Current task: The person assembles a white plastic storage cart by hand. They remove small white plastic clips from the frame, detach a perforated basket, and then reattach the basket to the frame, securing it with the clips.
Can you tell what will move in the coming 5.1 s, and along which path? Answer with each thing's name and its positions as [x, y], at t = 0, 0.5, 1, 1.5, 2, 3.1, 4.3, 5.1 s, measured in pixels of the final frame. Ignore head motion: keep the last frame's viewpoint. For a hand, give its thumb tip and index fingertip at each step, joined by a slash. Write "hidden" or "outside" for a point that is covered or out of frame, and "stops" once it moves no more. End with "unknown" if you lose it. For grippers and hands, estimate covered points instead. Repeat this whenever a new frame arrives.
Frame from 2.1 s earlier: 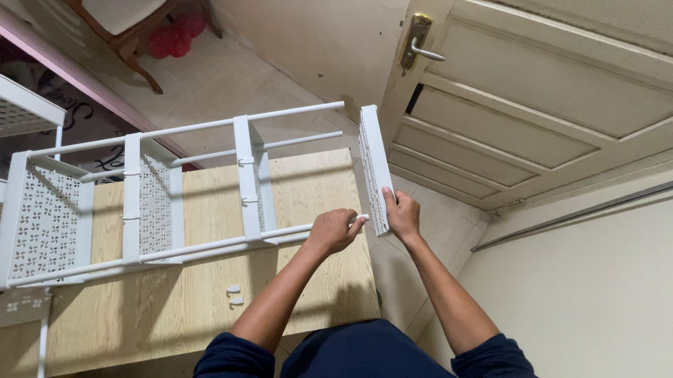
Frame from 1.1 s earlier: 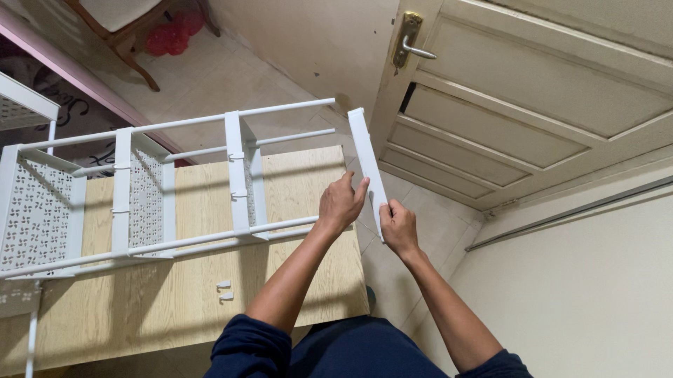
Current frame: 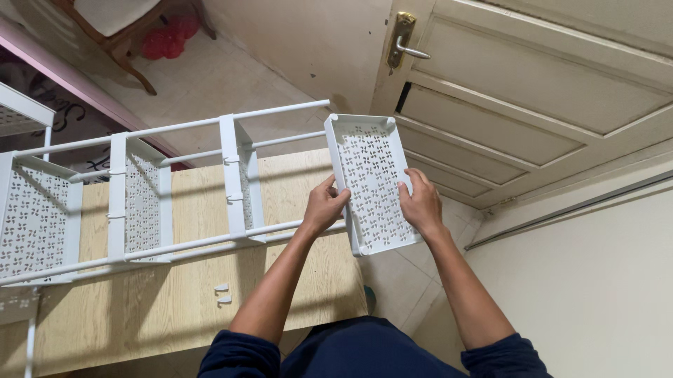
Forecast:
white perforated basket: [371, 185] [364, 191] [355, 209] [329, 228] [295, 261] [299, 276] [276, 274] [237, 297]
left hand: [347, 191]/[342, 169] [324, 197]/[317, 176] [314, 221]/[302, 201] [282, 244]/[274, 221] [245, 278]/[237, 252] [236, 215]/[239, 222] [184, 291]/[189, 286] [156, 324]/[158, 314]
right hand: [401, 184]/[406, 171] [405, 189]/[406, 166] [396, 205]/[394, 180] [368, 230]/[369, 203] [332, 266]/[334, 241] [323, 261]/[319, 237] [344, 278]/[345, 260] [294, 297]/[296, 281]

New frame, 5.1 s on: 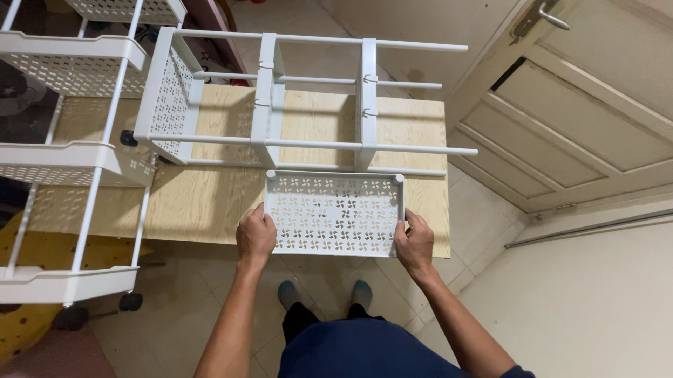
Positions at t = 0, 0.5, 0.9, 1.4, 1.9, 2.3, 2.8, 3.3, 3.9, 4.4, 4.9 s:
white perforated basket: [333, 213] [284, 207] [256, 207] [246, 202] stops
small white plastic clip: [318, 206] [318, 206] [318, 206] [318, 206] [318, 206] [318, 206] [318, 206] [318, 206] [327, 200] [328, 203] [302, 196]
left hand: [266, 213]/[266, 207] [221, 206]/[222, 201] [197, 206]/[199, 204] [190, 202]/[191, 201] [190, 199]/[192, 198] [191, 199]/[188, 196] [248, 215]/[244, 201] [310, 213]/[310, 206] [322, 207]/[320, 206] [322, 209]/[321, 209] [300, 203]/[299, 200]
right hand: [400, 220]/[402, 208] [341, 215]/[344, 206] [310, 215]/[316, 202] [302, 211]/[304, 199] [302, 209]/[310, 200] [299, 205]/[308, 198] [329, 210]/[335, 206] [337, 208]/[340, 203] [335, 207]/[336, 201] [336, 208]/[336, 204] [311, 204]/[312, 196]

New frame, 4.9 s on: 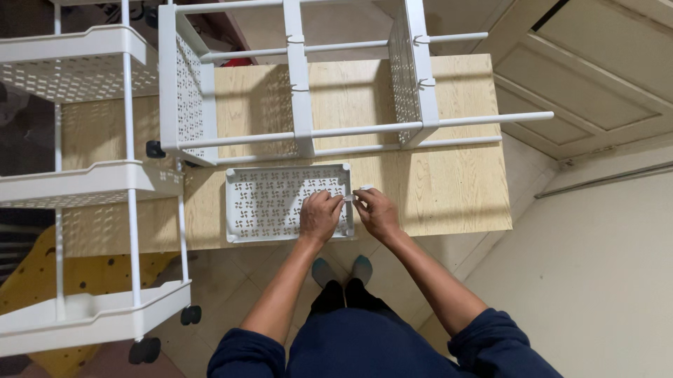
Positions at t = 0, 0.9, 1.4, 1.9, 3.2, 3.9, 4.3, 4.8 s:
small white plastic clip: [348, 197] [257, 190] [251, 189] [250, 189] hidden hidden hidden hidden
small white plastic clip: [366, 188] [366, 188] [366, 188] [366, 188] [366, 188] [355, 187] [350, 186] [328, 184]
left hand: [344, 202]/[342, 198] [246, 194]/[248, 189] [241, 191]/[243, 187] [240, 192]/[242, 188] [322, 201]/[322, 192] [348, 189]/[346, 185] [345, 190]/[342, 181] [321, 186]/[320, 182]
right hand: [355, 201]/[354, 192] [260, 194]/[260, 186] [254, 192]/[255, 185] [250, 192]/[252, 183] [339, 193]/[342, 184] [361, 190]/[361, 182] [357, 190]/[357, 183] [334, 188]/[334, 182]

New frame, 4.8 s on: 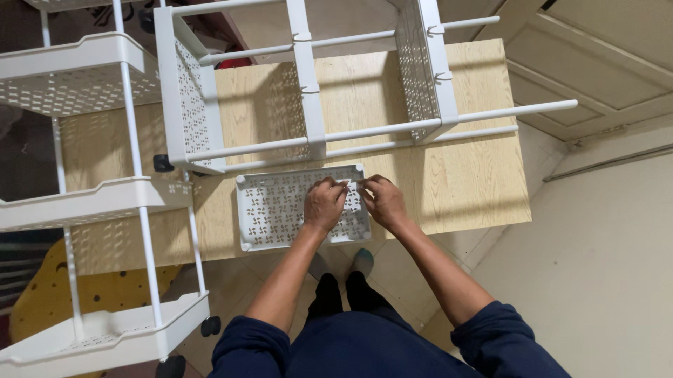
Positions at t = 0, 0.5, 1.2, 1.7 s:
small white plastic clip: [352, 186] [309, 195] [274, 198] [275, 198]
left hand: [347, 190]/[345, 186] [299, 201]/[301, 195] [268, 203]/[268, 197] [268, 201]/[267, 195]
right hand: [360, 191]/[359, 184] [315, 200]/[314, 192] [278, 202]/[279, 194] [281, 203]/[282, 193]

